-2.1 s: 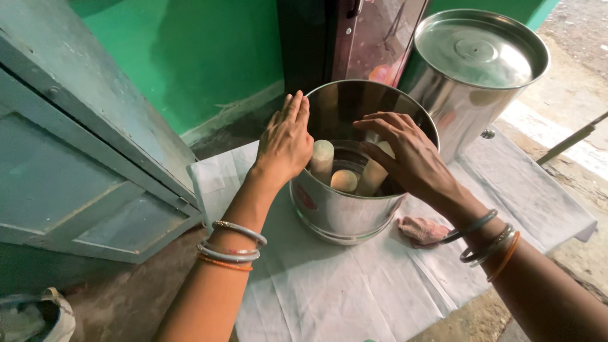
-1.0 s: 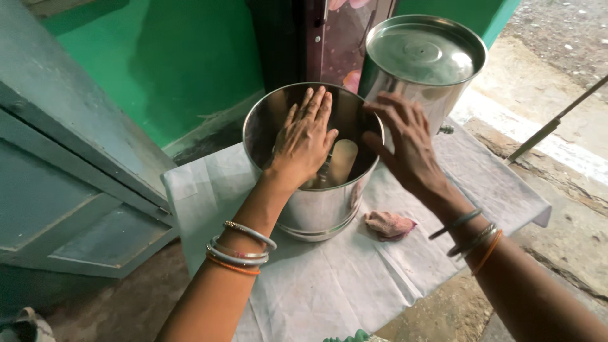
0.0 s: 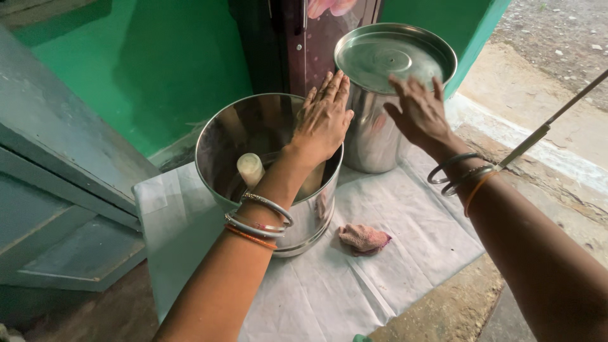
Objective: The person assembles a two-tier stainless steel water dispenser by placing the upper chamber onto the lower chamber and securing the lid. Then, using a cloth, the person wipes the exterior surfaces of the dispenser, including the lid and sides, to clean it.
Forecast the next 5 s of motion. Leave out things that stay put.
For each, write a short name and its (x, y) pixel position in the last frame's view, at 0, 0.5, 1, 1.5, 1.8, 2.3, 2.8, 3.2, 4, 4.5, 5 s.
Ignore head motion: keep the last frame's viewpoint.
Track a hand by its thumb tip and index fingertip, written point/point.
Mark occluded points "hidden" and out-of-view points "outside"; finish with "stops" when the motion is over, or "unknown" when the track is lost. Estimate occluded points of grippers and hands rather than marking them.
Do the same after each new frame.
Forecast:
round steel lid with knob: (395, 59) (391, 61) (393, 61) (391, 59) (393, 59) (399, 55) (439, 83) (476, 162) (424, 216) (416, 229) (412, 247)
left hand: (350, 112)/(343, 77) (352, 108)/(345, 73) (347, 113)/(338, 78) (338, 119)/(328, 91) (338, 119)/(329, 93) (345, 116)/(329, 76) (386, 97)/(397, 89) (415, 132)/(434, 126) (379, 188)/(393, 162) (374, 192)/(394, 163) (297, 149)/(302, 111)
right hand: (385, 106)/(389, 74) (384, 100)/(382, 93) (387, 101)/(384, 96) (387, 91)/(384, 89) (390, 84)/(386, 84) (398, 93)/(395, 88) (427, 132)/(426, 123) (433, 182)/(439, 179) (383, 224)/(386, 213) (383, 207)/(380, 200) (342, 144)/(344, 122)

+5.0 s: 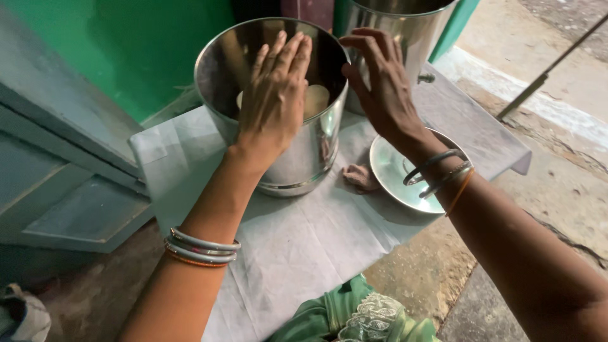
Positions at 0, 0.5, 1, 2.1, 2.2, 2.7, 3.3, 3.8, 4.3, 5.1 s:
steel upper chamber with filter candles: (275, 107) (275, 107) (275, 100) (278, 100) (279, 102) (280, 100) (274, 114) (258, 122) (239, 76) outside
left hand: (299, 74)/(303, 32) (263, 87)/(259, 89) (262, 80)/(256, 107) (288, 115)/(253, 113) (284, 129)/(259, 115) (273, 129)/(270, 106) (269, 134)/(268, 111) (259, 132)/(253, 95) (244, 82)/(232, 23) outside
right hand: (344, 66)/(346, 42) (291, 104)/(296, 100) (285, 113)/(300, 114) (287, 132)/(306, 104) (291, 133)/(305, 105) (291, 128)/(282, 100) (288, 134)/(278, 103) (280, 131)/(268, 86) (267, 79)/(256, 22) outside

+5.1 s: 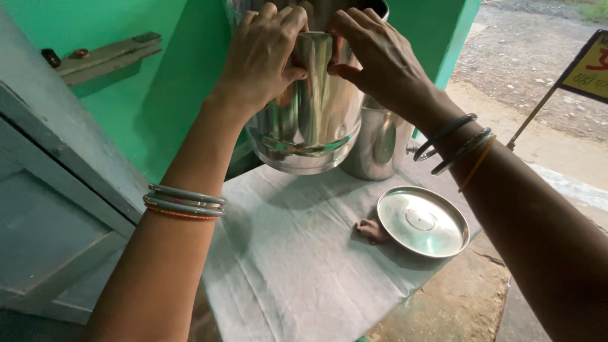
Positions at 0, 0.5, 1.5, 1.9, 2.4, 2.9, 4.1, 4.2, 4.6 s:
steel upper chamber with filter candles: (307, 76) (343, 50) (381, 48) (382, 44) (387, 46) (387, 48) (382, 50) stops
left hand: (305, 75)/(302, 29) (345, 42)/outside (357, 48)/outside (360, 41)/outside (367, 48)/outside (368, 50)/outside (366, 93)/(359, 40) (366, 95)/(359, 41) (371, 110)/(362, 60)
right hand: (328, 70)/(332, 31) (366, 36)/outside (393, 23)/outside (396, 20)/outside (401, 26)/outside (393, 43)/outside (392, 86)/(404, 34) (392, 90)/(403, 38) (395, 105)/(405, 56)

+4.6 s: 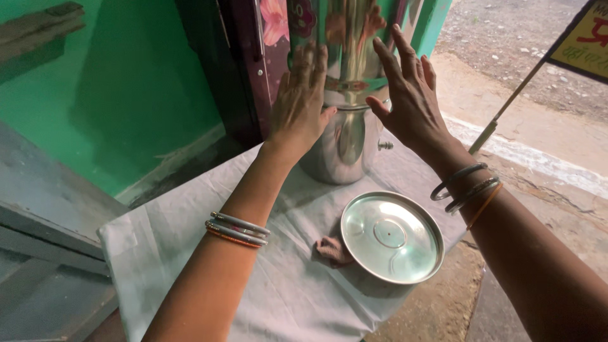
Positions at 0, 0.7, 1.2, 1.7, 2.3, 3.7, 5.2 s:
round steel lid with knob: (391, 237) (391, 237) (403, 232) (396, 209) (298, 179) outside outside
left hand: (336, 111)/(320, 46) (343, 187)/(350, 149) (336, 203)/(350, 168) (321, 197)/(338, 159) (299, 158)/(312, 155) (301, 2)/outside outside
right hand: (366, 105)/(377, 42) (380, 205)/(376, 171) (361, 230)/(360, 226) (363, 203)/(366, 199) (339, 187)/(344, 170) outside outside

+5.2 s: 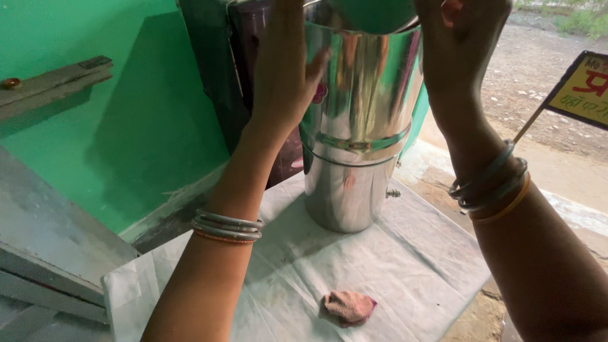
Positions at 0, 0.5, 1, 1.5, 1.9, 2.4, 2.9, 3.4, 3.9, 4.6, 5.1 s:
left hand: (331, 51)/outside (315, 73)/(344, 25) (319, 55)/(337, 23) (329, 46)/(329, 11) (333, 46)/(332, 13) (330, 45)/(329, 15) (328, 44)/(325, 14) (329, 23)/(314, 9) (320, 20)/(307, 13) (318, 42)/(295, 13) (320, 108)/(302, 71)
right hand: outside (440, 13)/(444, 5) (378, 61)/(388, 18) (378, 42)/(376, 20) (374, 45)/(376, 22) (377, 49)/(376, 20) (382, 29)/(379, 21) (380, 12)/(380, 16) (419, 6)/(406, 18) (378, 33)/(379, 24) (373, 85)/(401, 30)

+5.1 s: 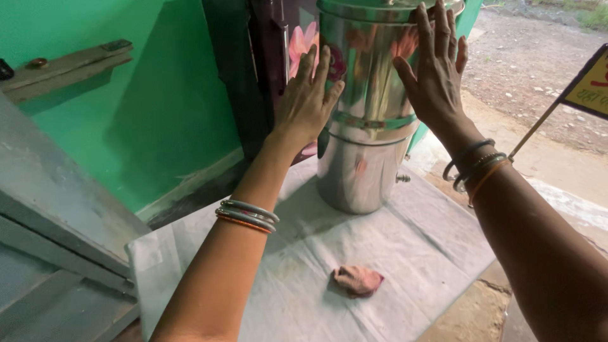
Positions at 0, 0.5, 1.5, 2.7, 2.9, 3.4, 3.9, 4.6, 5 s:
crumpled pink cloth: (357, 280) (357, 280) (405, 174) outside outside outside outside outside outside
left hand: (341, 87)/(324, 50) (348, 187)/(337, 148) (349, 150)/(342, 111) (365, 1)/outside (365, 0)/outside outside (370, 1)/outside (373, 7)/outside (371, 6)/outside
right hand: (393, 65)/(424, 11) (370, 199)/(380, 158) (424, 147)/(416, 145) outside outside outside outside outside outside

